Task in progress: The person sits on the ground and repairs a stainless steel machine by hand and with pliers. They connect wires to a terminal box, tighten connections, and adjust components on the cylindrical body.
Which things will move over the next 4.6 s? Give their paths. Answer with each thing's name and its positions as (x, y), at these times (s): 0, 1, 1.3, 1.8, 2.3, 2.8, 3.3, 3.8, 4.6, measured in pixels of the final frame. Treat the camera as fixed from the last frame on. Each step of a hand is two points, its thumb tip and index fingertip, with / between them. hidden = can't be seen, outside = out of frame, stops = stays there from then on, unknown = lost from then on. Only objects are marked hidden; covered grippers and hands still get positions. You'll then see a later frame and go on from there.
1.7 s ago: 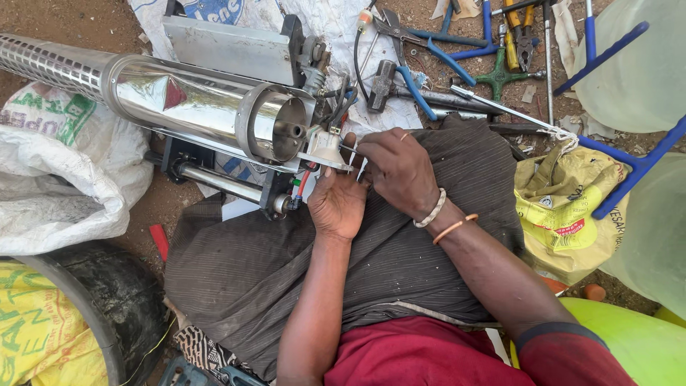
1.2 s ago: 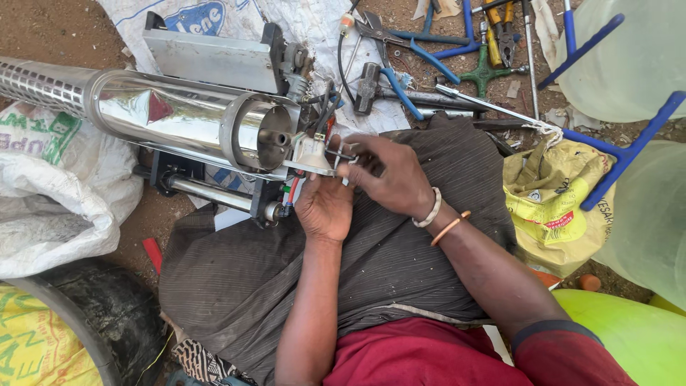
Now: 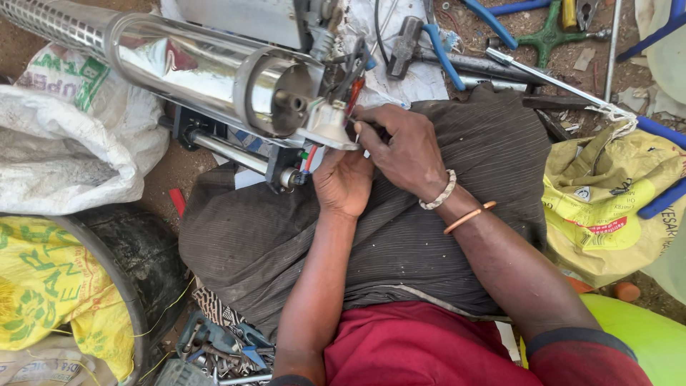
silver flanged carburetor housing: (327, 125) (345, 118) (382, 103) (333, 125) (352, 122) (359, 120) (358, 126) (357, 128) (351, 128)
small L-shaped hex key: (358, 131) (388, 101) (363, 147) (340, 197) (318, 205) (324, 208) (328, 208) stops
left hand: (340, 147)/(342, 116) (335, 140)/(340, 115) (354, 158)/(356, 152) (319, 193)/(328, 186) (303, 199)/(320, 191) (307, 202)/(331, 196) (311, 201)/(332, 196) stops
right hand: (360, 128)/(359, 115) (402, 109)/(398, 105) (399, 142)/(393, 134) (363, 116)/(364, 123) (362, 120)/(347, 116) (358, 108)/(347, 108) (364, 115)/(356, 116) (362, 119)/(356, 117) (356, 121)/(350, 112)

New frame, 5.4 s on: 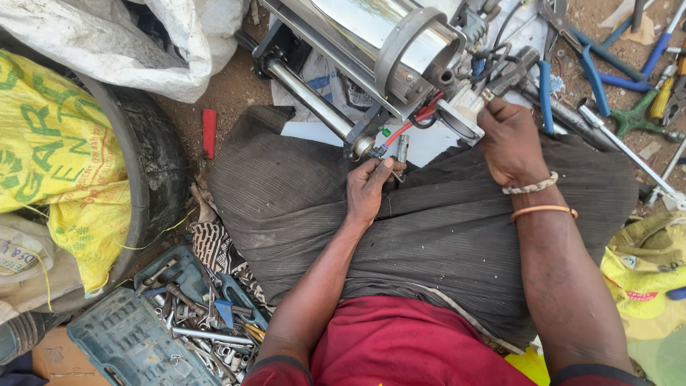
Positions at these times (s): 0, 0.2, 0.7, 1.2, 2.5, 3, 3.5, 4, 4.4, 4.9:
left hand: (390, 163)/(400, 169) (390, 162)/(400, 169) (388, 162)/(399, 168) (403, 168)/(411, 171) (401, 168)/(409, 174) (400, 170)/(408, 177) (399, 169)/(407, 176) (398, 169)/(407, 177) (405, 169)/(414, 174) (411, 142)/(420, 149)
right hand: (473, 107)/(472, 103) (472, 111)/(470, 100) (469, 113)/(468, 105) (469, 118)/(475, 105) (470, 121)/(477, 104) (471, 122)/(477, 107) (470, 123)/(474, 107) (465, 118)/(468, 108) (468, 119)/(474, 103) (472, 119)/(481, 104)

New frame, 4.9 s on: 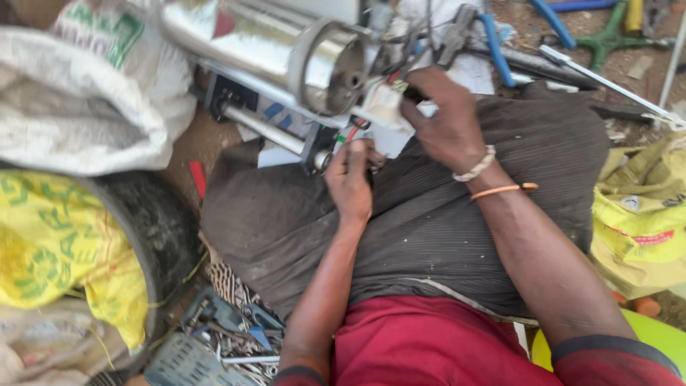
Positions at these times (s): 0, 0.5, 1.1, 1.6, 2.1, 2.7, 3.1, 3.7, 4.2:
silver flanged carburetor housing: (384, 105) (387, 113) (394, 115) (402, 118) (396, 123) (393, 127) (385, 130) (403, 122) (427, 130)
left hand: (357, 143)/(372, 145) (357, 125)/(380, 118) (369, 122)/(380, 107) (370, 120)/(390, 111) (370, 129)/(376, 115) (357, 133)/(366, 118) (352, 140)/(355, 121) (375, 132)/(386, 130) (387, 126)/(393, 121)
right hand: (403, 104)/(404, 88) (421, 110)/(428, 90) (446, 102)/(451, 82) (457, 99)/(460, 79) (457, 90)/(453, 97) (458, 97)/(459, 82) (447, 107)/(448, 86) (422, 112)/(424, 106) (428, 115)/(431, 110)

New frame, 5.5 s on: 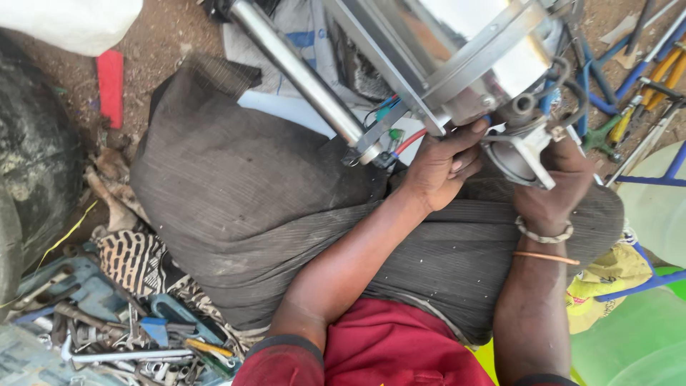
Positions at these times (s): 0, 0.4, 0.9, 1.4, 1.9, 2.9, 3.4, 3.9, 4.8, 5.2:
silver flanged carburetor housing: (521, 153) (533, 161) (535, 162) (521, 137) (521, 137) (521, 137) (521, 137) (531, 132) (567, 184) (486, 159)
left hand: (481, 126)/(478, 125) (484, 133)/(485, 129) (489, 131)/(487, 127) (455, 122)/(462, 127) (416, 152)/(426, 154) (182, 248)/(187, 240) (124, 320)/(99, 320) (653, 57)/(653, 23) (535, 243)/(514, 194) (529, 213)/(477, 155)
right hand: (517, 139)/(530, 126) (521, 145)/(541, 130) (523, 145)/(544, 129) (638, 160)/(619, 152) (395, 266)/(399, 208) (413, 260)/(415, 251) (533, 182)/(581, 159) (546, 167)/(570, 148) (587, 219)/(587, 204) (504, 205)/(518, 186)

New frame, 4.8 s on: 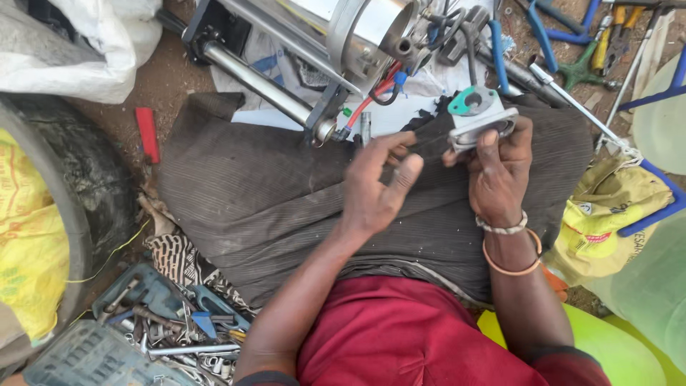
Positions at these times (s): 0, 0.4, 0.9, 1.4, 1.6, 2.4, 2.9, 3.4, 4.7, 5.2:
silver flanged carburetor housing: (480, 118) (409, 118) (391, 120) (388, 132) (392, 130) (390, 127) (395, 129) (386, 125) (394, 135) (392, 136)
yellow-handled pliers: (622, 29) (622, 29) (622, 29) (622, 29) (622, 29) (622, 29) (640, 4) outside (423, 212) (426, 189)
left hand: (418, 160)/(404, 130) (430, 144)/(394, 115) (395, 132)/(393, 112) (390, 131)/(398, 119) (392, 128)/(401, 117) (391, 121)/(397, 108) (392, 122)/(399, 110) (389, 128)/(397, 119) (380, 130)/(392, 129) (374, 126)/(388, 132)
right hand: (486, 137)/(489, 126) (428, 150)/(426, 129) (423, 146)/(432, 123) (560, 91)/(574, 89) (545, 106)/(555, 95) outside outside outside (407, 247)/(396, 200) (408, 200)/(406, 179)

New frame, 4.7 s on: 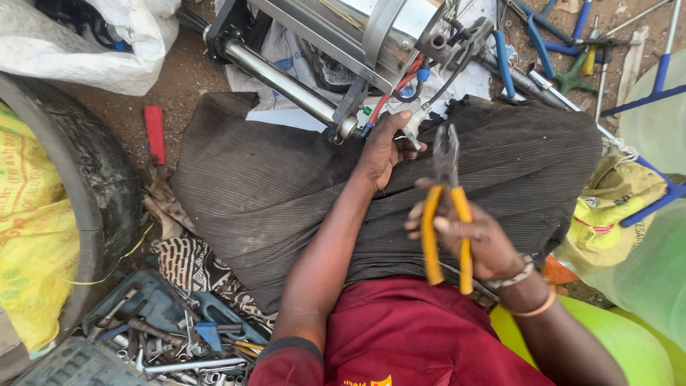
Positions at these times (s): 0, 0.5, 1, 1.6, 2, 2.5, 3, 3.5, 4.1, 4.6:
yellow-handled pliers: (447, 193) (448, 173) (464, 164) (486, 155) (487, 155) (487, 153) (471, 155) (467, 159) (445, 175) (444, 173)
left hand: (404, 114)/(411, 116) (398, 109)/(407, 118) (408, 114)/(408, 118) (432, 130)/(401, 108) (432, 131)/(401, 107) (428, 129)/(402, 113) (417, 131)/(392, 114) (422, 134)/(397, 113) (396, 119)/(412, 104) (420, 128)/(392, 110)
right hand: (439, 222)/(422, 180) (434, 180)/(428, 163) (448, 174)/(444, 150) (462, 167)/(464, 142) (463, 168)/(468, 139) (462, 161)/(456, 148) (459, 161)/(453, 145) (448, 166)/(439, 150) (451, 177)/(424, 160) (428, 177)/(428, 149)

